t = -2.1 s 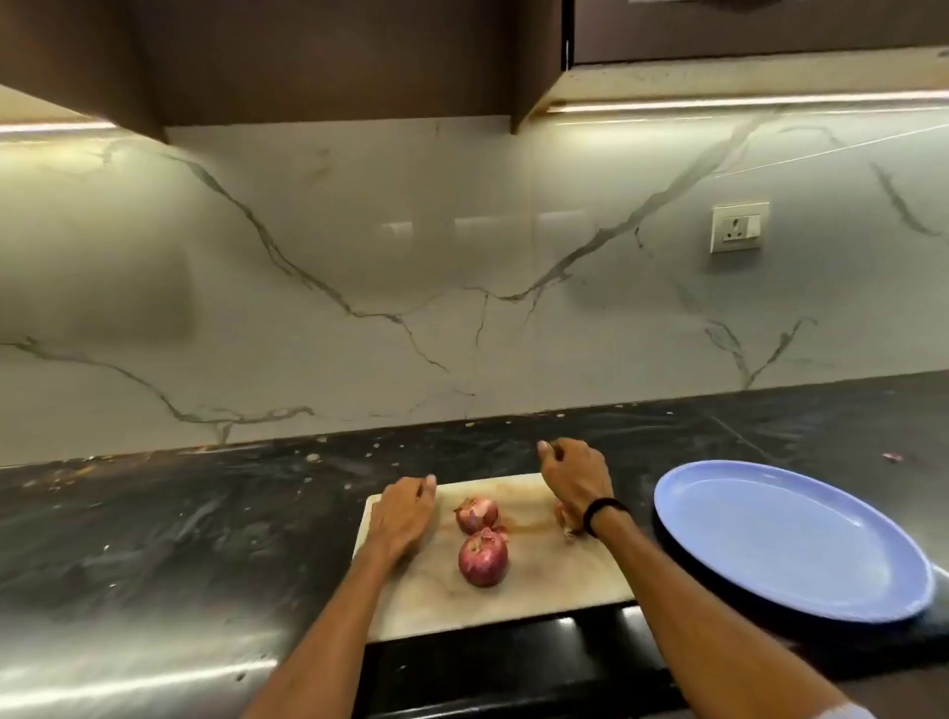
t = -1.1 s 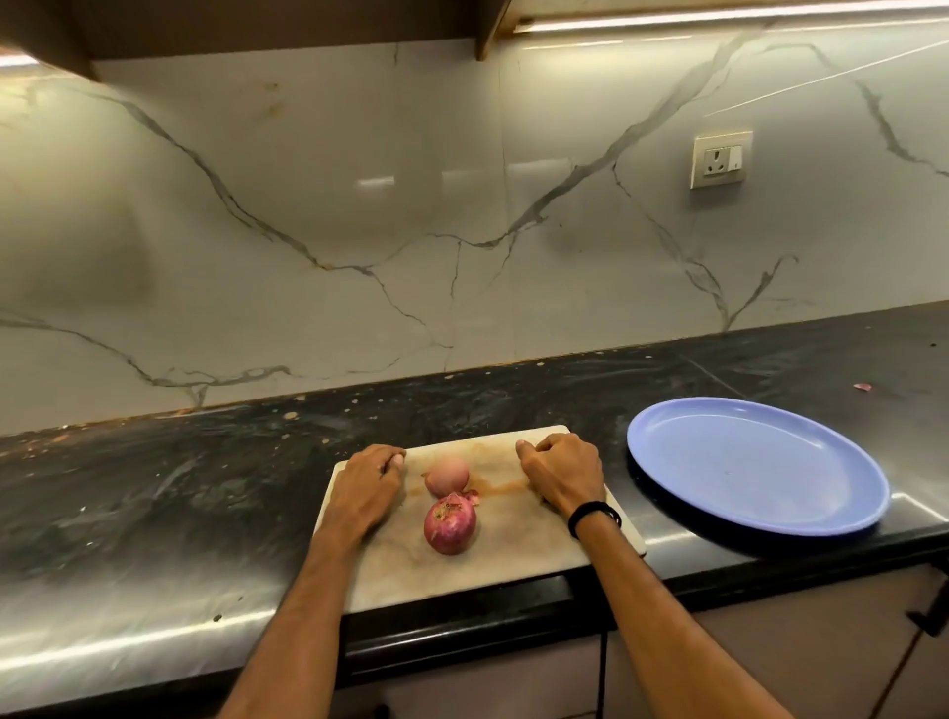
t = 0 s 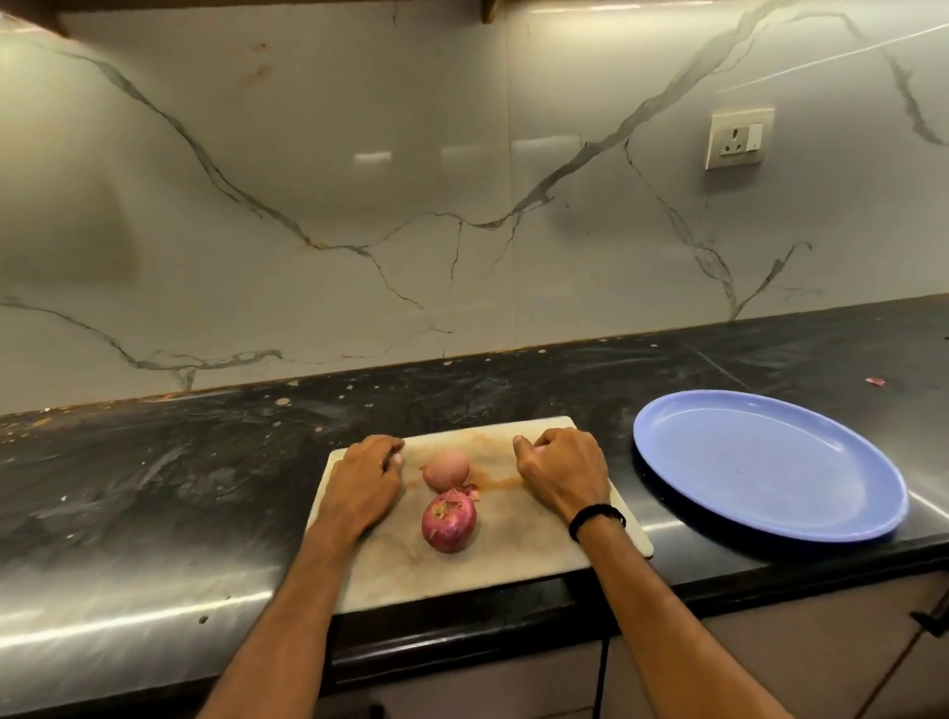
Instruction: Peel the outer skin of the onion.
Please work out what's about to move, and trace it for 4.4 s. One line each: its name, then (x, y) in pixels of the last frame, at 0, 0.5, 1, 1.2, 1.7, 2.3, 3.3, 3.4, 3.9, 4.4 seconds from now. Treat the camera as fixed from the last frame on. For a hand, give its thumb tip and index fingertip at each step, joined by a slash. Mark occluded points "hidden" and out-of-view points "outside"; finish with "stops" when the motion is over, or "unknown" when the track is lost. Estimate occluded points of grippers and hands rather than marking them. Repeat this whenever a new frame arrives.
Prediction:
small red onion: hidden (534, 452) (495, 435) (496, 447) (497, 447) (497, 441) (496, 443) (495, 441) (496, 422) (509, 413)
pale red onion with roots: (446, 468) (446, 468) (446, 468) (446, 468) (456, 474) (397, 453) (389, 453) stops
large pieces of onion skin: hidden hidden hidden hidden hidden (457, 482) (457, 482) (457, 482) (457, 482) (475, 491)
left hand: (395, 455)/(398, 441) (393, 465)/(394, 447) (440, 418)/(451, 415) (443, 412)/(452, 419) (488, 484)/(455, 448) (404, 455)/(388, 438) (411, 459)/(375, 423) (406, 444)/(375, 420) (455, 400)/(457, 383) (457, 430)/(462, 419)
right hand: (523, 438)/(541, 470) (513, 458)/(518, 444) (473, 420)/(483, 428) (470, 431)/(480, 435) (472, 424)/(486, 439) (481, 434)/(484, 433) (483, 434)/(483, 431) (484, 433)/(484, 429) (494, 406)/(493, 414) (502, 393)/(506, 404)

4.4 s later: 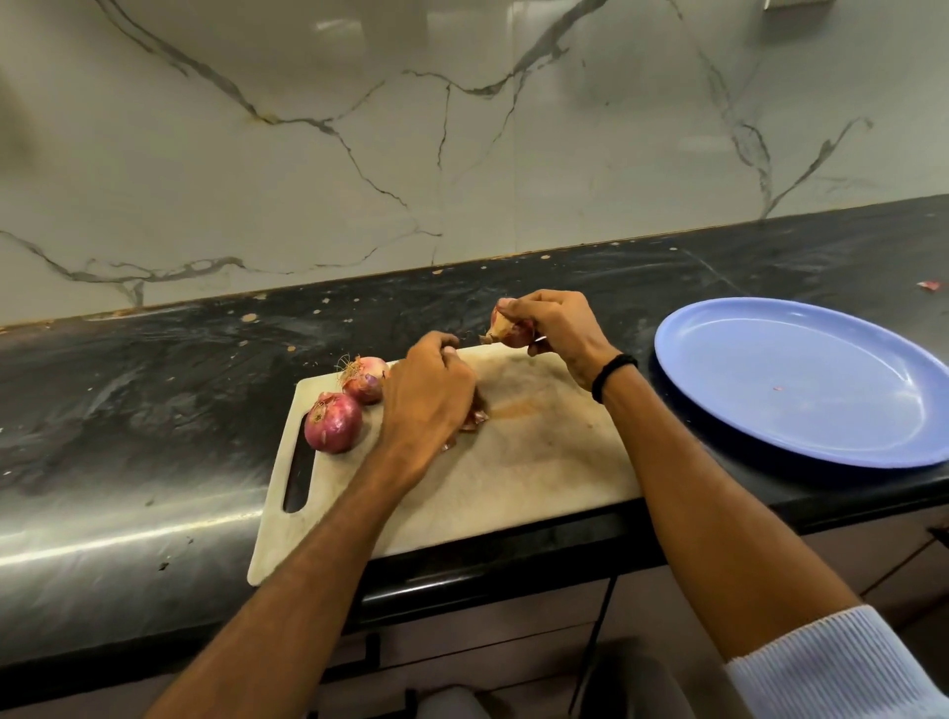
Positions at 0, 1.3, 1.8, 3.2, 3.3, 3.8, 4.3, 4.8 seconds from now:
small red onion: (512, 325) (476, 316) (473, 323) (468, 309) (464, 308) (457, 304) stops
large pieces of onion skin: (473, 417) (490, 442) stops
left hand: (450, 346)/(455, 333) (469, 310)/(468, 284) (486, 315)/(467, 287) (489, 326)/(468, 292) (487, 320)/(465, 288) (478, 313)/(462, 281) (468, 314)/(461, 277) (471, 316)/(463, 281)
right hand: (503, 301)/(507, 315) (498, 307)/(492, 289) (495, 298)/(489, 298) (513, 282)/(504, 293) (516, 287)/(508, 292) (485, 298)/(489, 288) (475, 307)/(479, 291) (485, 304)/(483, 293)

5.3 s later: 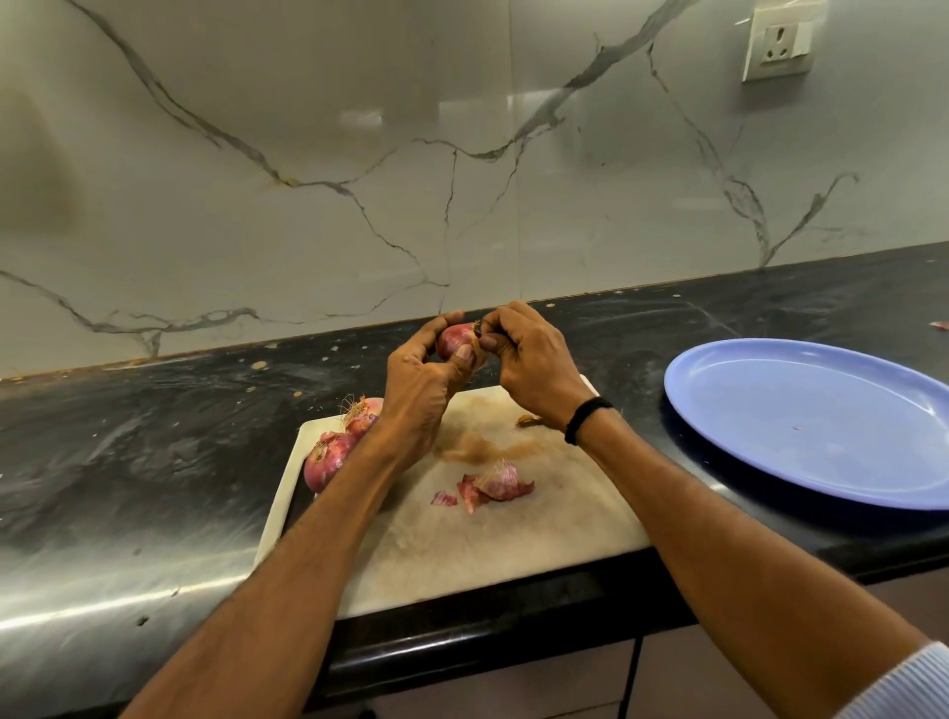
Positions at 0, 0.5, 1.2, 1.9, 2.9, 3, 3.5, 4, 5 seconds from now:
small red onion: (460, 342) (451, 328) (446, 329) (438, 336) (440, 339) (439, 340) (446, 342) (455, 350) (451, 320)
left hand: (480, 351)/(464, 323) (440, 325)/(443, 305) (419, 327)/(439, 302) (412, 306)/(440, 305) (408, 307)/(443, 311) (411, 309)/(444, 313) (411, 313)/(459, 319) (432, 319)/(467, 320) (448, 333)/(445, 295)
right hand: (492, 334)/(488, 341) (496, 320)/(484, 320) (481, 337)/(471, 309) (466, 341)/(461, 317) (470, 334)/(459, 320) (472, 333)/(462, 323) (490, 319)/(483, 322) (499, 306)/(495, 311) (471, 331)/(476, 305)

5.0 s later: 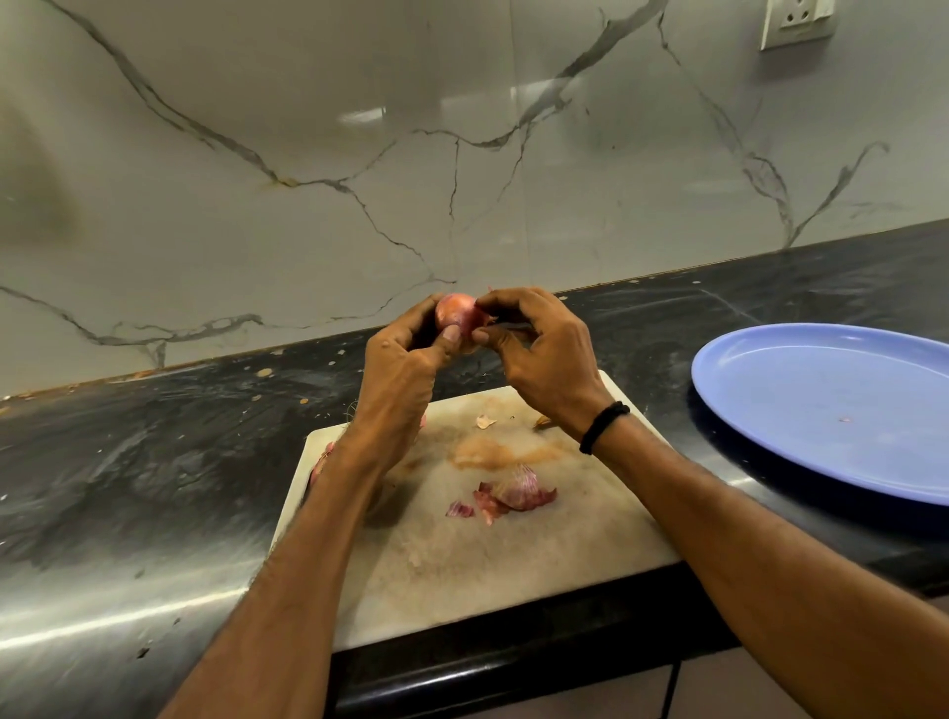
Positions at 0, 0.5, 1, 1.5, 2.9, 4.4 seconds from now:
small red onion: (460, 317) (464, 321) (442, 316) (438, 314) (456, 341) (473, 320)
left hand: (457, 331)/(452, 291) (466, 343)/(454, 295) (436, 320)/(433, 297) (419, 313)/(428, 291) (419, 319)/(431, 309) (420, 337)/(424, 318)
right hand: (482, 328)/(486, 299) (505, 318)/(494, 314) (500, 326)/(496, 318) (516, 314)/(519, 308) (454, 377)/(470, 313) (469, 352)/(486, 295)

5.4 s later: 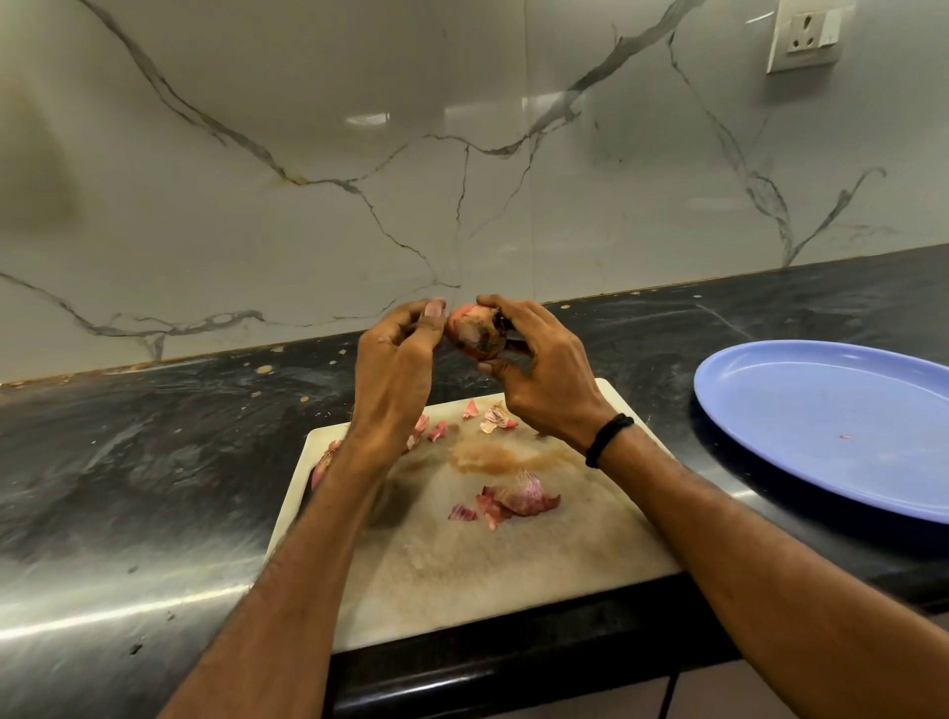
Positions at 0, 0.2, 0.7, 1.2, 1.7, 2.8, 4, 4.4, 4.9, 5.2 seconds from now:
small red onion: (474, 331) (473, 332) (464, 322) (464, 328) (459, 325) (459, 330) (458, 340) (468, 353) (466, 346) (457, 334)
left hand: (432, 305)/(452, 307) (453, 313)/(470, 312) (465, 327)/(454, 291) (479, 343)/(458, 299) (464, 331)/(450, 296) (460, 338)/(450, 305) (464, 342)/(459, 308) (474, 369)/(485, 320) (452, 348)/(471, 318) (435, 339)/(454, 311)
right hand: (480, 364)/(486, 299) (490, 366)/(492, 302) (478, 348)/(494, 314) (495, 341)/(499, 324) (490, 344)/(495, 333) (480, 347)/(495, 331) (505, 345)/(523, 298) (498, 331)/(493, 326) (531, 336)/(530, 296) (463, 360)/(492, 323)

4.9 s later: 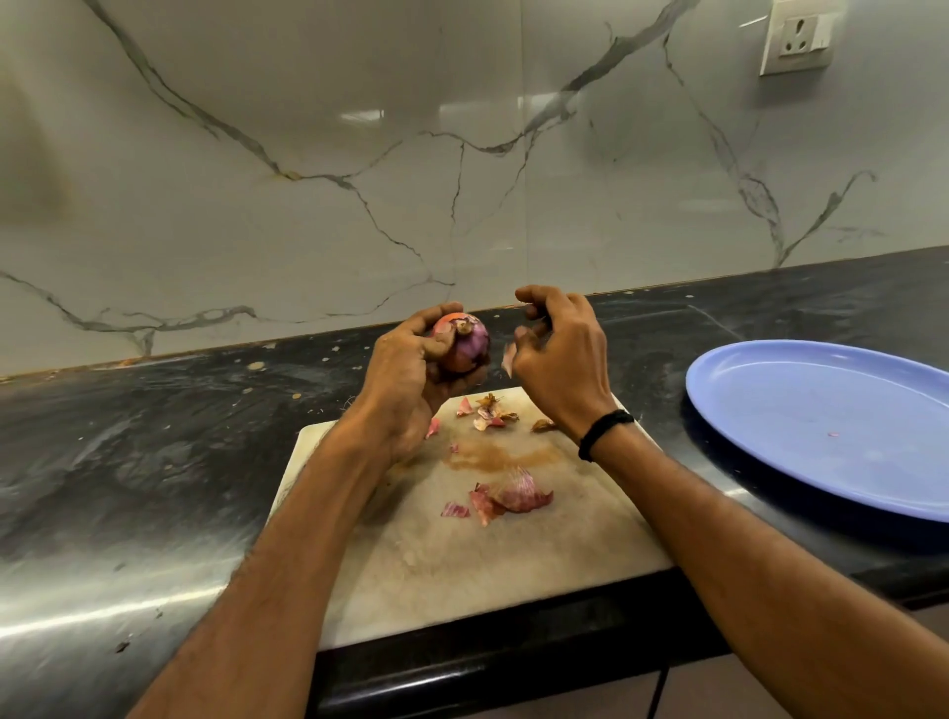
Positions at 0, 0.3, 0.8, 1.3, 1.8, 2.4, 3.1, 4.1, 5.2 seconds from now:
small red onion: (460, 342) (451, 331) (456, 325) (458, 327) (459, 330) (455, 327) (452, 326) (444, 320) (444, 316)
left hand: (446, 345)/(465, 315) (429, 336)/(448, 308) (456, 353)/(456, 305) (461, 344)/(456, 302) (465, 348)/(455, 306) (463, 344)/(451, 301) (465, 344)/(445, 299) (448, 319)/(435, 300) (434, 323)/(437, 295)
right hand: (525, 333)/(524, 293) (457, 357)/(486, 320) (466, 353)/(482, 307) (471, 350)/(485, 318) (475, 350)/(487, 325) (477, 347)/(487, 319) (482, 339)/(487, 322) (505, 323)/(501, 324) (495, 337)/(493, 310)

